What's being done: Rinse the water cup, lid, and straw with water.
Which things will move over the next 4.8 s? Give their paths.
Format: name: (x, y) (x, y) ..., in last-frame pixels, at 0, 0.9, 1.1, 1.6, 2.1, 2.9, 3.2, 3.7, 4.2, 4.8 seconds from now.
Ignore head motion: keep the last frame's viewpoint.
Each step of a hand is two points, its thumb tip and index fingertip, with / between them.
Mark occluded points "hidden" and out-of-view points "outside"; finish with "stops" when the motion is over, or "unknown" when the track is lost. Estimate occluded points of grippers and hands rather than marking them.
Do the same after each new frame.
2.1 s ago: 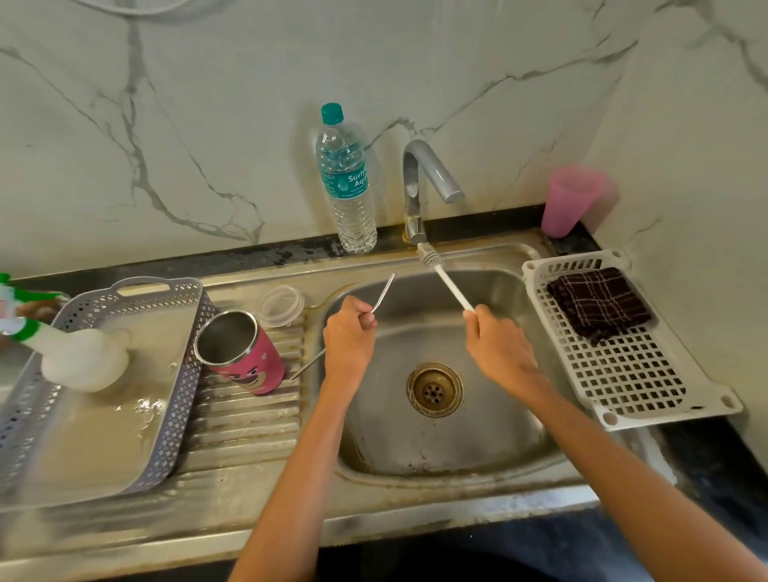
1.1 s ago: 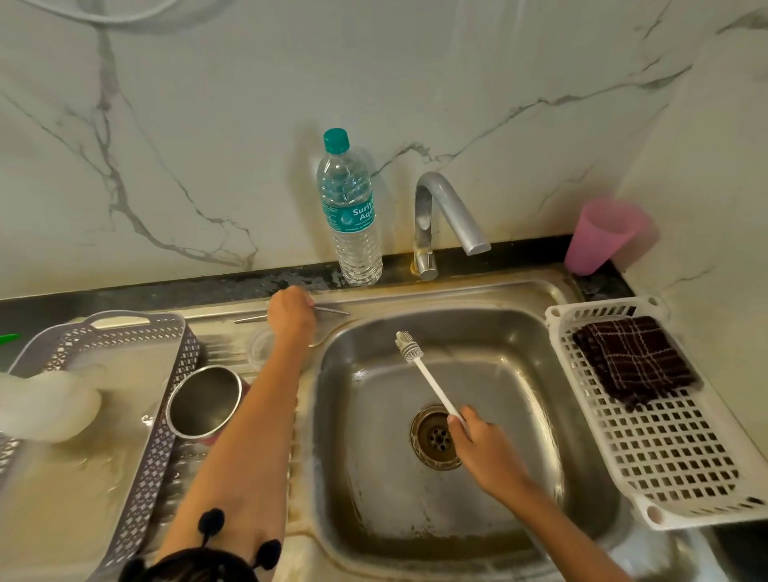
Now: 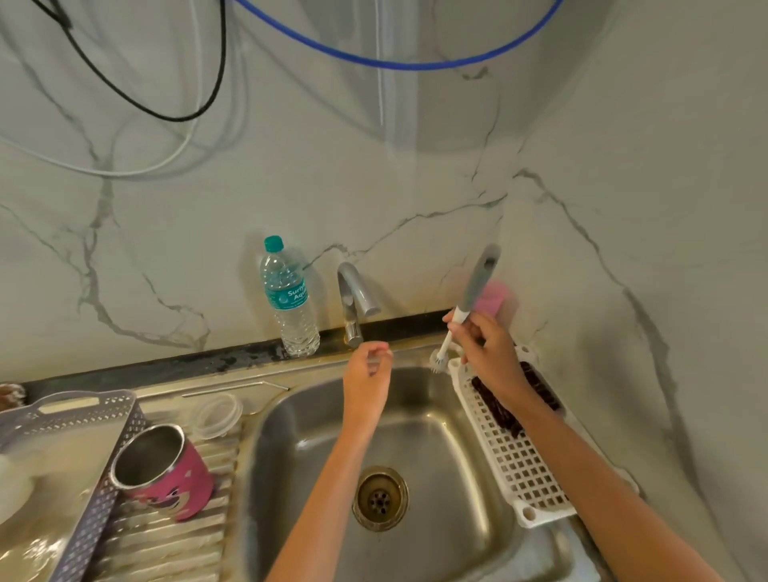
grey and white bottle brush: (461, 314) (492, 246) stops
pink steel tumbler: (166, 474) (166, 474) (166, 474) (166, 474) (166, 474) (210, 438) (307, 404) (341, 395) (362, 394) (354, 393)
left hand: (389, 352)/(389, 345) (397, 341)/(398, 339) (386, 350)/(387, 351) (374, 368)/(376, 368) (263, 453)/(264, 462) (253, 454)/(200, 432) (336, 429)/(296, 394) (363, 420)/(330, 385) (382, 420)/(357, 385) (371, 423)/(352, 376)
right hand: (452, 324)/(446, 319) (487, 253)/(492, 250) (485, 256)/(491, 253) (498, 257)/(507, 251) (350, 399)/(350, 398) (306, 414)/(305, 415) (365, 337)/(368, 321) (356, 343)/(345, 323) (342, 391)/(354, 402) (358, 407)/(364, 404)

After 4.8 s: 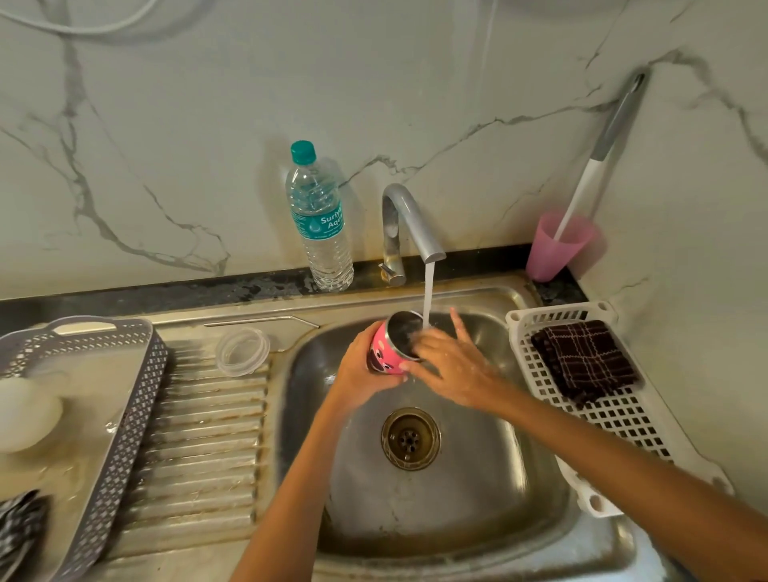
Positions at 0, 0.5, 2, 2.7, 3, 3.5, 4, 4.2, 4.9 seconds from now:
pink steel tumbler: (396, 343) (407, 353) (413, 365) (410, 367) (393, 361) (398, 345) (410, 342) (419, 354) (421, 352)
left hand: (413, 377)/(393, 322) (407, 340)/(406, 339) (403, 334)/(420, 347) (388, 333)/(420, 346) (378, 332)/(415, 346) (365, 340)/(402, 351) (397, 333)/(409, 349) (435, 361)/(410, 335) (434, 361)/(421, 320)
right hand: (402, 362)/(405, 355) (415, 339)/(429, 310) (424, 314)/(424, 316) (415, 332)/(419, 329) (394, 352)/(410, 330) (389, 360)/(421, 320) (411, 361)/(438, 328) (419, 386)/(441, 339) (411, 379)/(430, 330)

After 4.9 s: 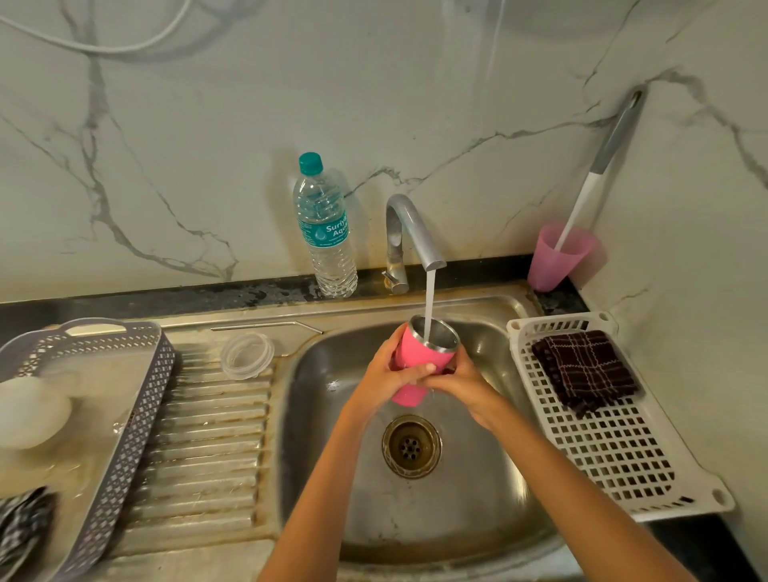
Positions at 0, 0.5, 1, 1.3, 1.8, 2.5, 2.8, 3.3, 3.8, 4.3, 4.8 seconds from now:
pink steel tumbler: (422, 359) (419, 401) (434, 377) (428, 378) (384, 405) (297, 400) (217, 414) (203, 422) stops
clear round plastic lid: (247, 355) (247, 355) (247, 355) (247, 355) (247, 355) (247, 355) (247, 355) (247, 355) (245, 358) (385, 356) (424, 353)
left hand: (435, 368)/(423, 327) (405, 362)/(414, 395) (451, 361)/(420, 351) (449, 375)/(415, 352) (375, 374)/(367, 372) (281, 436)/(268, 396) (204, 446)/(188, 413) (184, 450)/(173, 423) (185, 488)/(204, 483) (350, 396)/(360, 396) (405, 338)/(422, 342)
right hand: (412, 385)/(431, 338) (414, 374)/(418, 397) (442, 371)/(422, 368) (445, 360)/(421, 360) (414, 427)/(394, 370) (287, 451)/(305, 373) (217, 455)/(227, 381) (220, 459)/(217, 387) (268, 366)/(258, 354) (390, 378)/(391, 366) (414, 373)/(408, 356)

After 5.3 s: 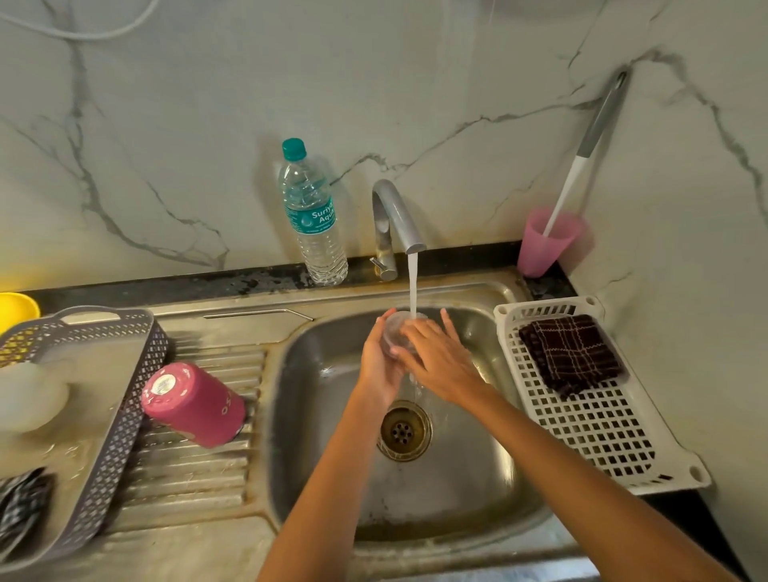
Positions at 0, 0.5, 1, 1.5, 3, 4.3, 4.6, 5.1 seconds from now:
bent metal straw: (260, 312) (260, 312) (260, 312) (260, 312) (260, 312) (328, 321) (391, 335) (409, 340)
clear round plastic lid: (403, 332) (404, 342) (411, 342) (401, 349) (283, 346) (242, 351) stops
left hand: (387, 322)/(403, 317) (384, 320)/(412, 332) (389, 325)/(413, 333) (387, 325)/(407, 331) (292, 400)/(307, 398) (322, 337)/(326, 334) (393, 322)/(405, 316) (414, 348)/(422, 338)
right hand: (394, 345)/(396, 337) (407, 314)/(396, 325) (407, 331)/(406, 323) (393, 325)/(391, 319) (307, 340)/(307, 340) (374, 357)/(370, 359) (411, 381)/(408, 378) (412, 326)/(410, 310)

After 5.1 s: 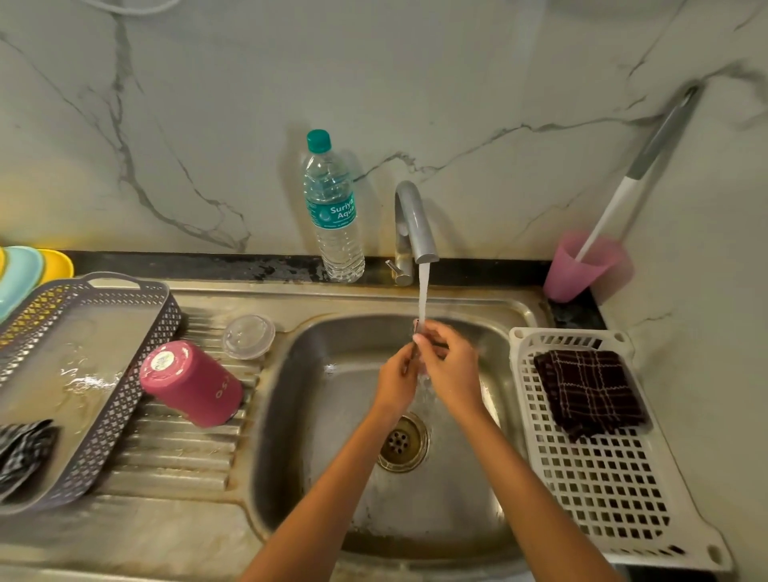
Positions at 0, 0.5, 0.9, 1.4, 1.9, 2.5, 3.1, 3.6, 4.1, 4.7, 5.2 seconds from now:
bent metal straw: (415, 350) (418, 362) (411, 353) (429, 364) (425, 365) (360, 351) (278, 300) stops
left hand: (419, 359)/(429, 350) (406, 385)/(410, 386) (371, 344)/(375, 339) (433, 336)/(433, 329) (431, 336)/(434, 329) (324, 342)/(335, 345) (287, 370)/(307, 373) (303, 374)/(324, 378) (375, 362)/(389, 369) (385, 357)/(396, 357) (382, 359)/(393, 361)
right hand: (418, 337)/(418, 320) (451, 318)/(454, 308) (445, 372)/(447, 364) (426, 405)/(418, 399) (418, 400)/(411, 398) (381, 373)/(375, 365) (308, 294)/(297, 294) (313, 310)/(309, 316) (427, 329)/(415, 332) (387, 269)/(387, 265) (416, 286)/(412, 269)

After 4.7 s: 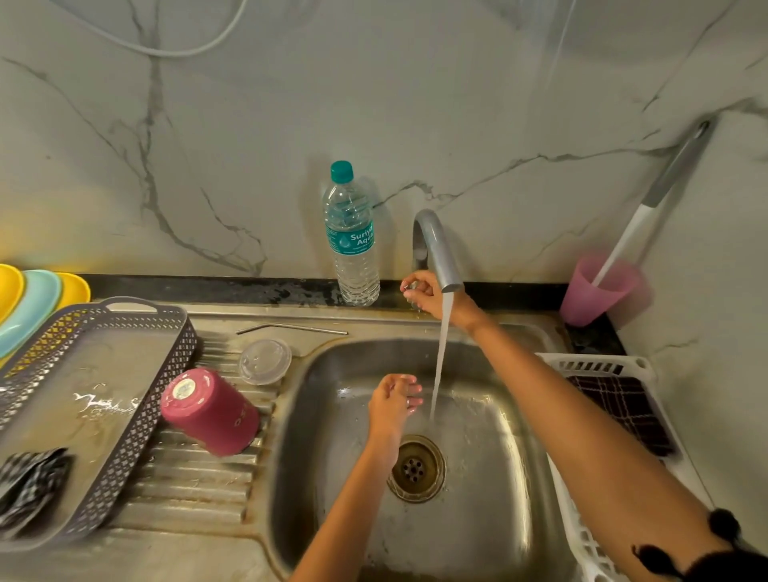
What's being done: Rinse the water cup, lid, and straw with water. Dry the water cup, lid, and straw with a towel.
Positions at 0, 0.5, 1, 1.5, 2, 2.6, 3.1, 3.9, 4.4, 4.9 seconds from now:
pink steel tumbler: (211, 410) (211, 410) (211, 410) (209, 404) (340, 404) (436, 405) (440, 421) (444, 431) (446, 429) (426, 422)
dark maroon plaid towel: (624, 408) (624, 408) (624, 408) (624, 408) (624, 408) (618, 411) (613, 363) (464, 378) (453, 386) (445, 420)
left hand: (403, 383)/(415, 383) (400, 386)/(412, 387) (311, 414)/(314, 420) (250, 410)/(166, 402) (375, 411)/(327, 375) (454, 401)/(431, 379) (423, 391)/(442, 400) (431, 404)/(455, 408) (438, 399)/(467, 405) (427, 394)/(449, 397)
right hand: (405, 294)/(405, 290) (434, 311)/(430, 294) (382, 416)/(371, 415) (342, 417)/(330, 422) (431, 413)/(415, 413) (572, 408)/(591, 388) (608, 371)/(608, 344) (455, 375)/(456, 355) (442, 392)/(451, 355) (442, 435)/(442, 392)

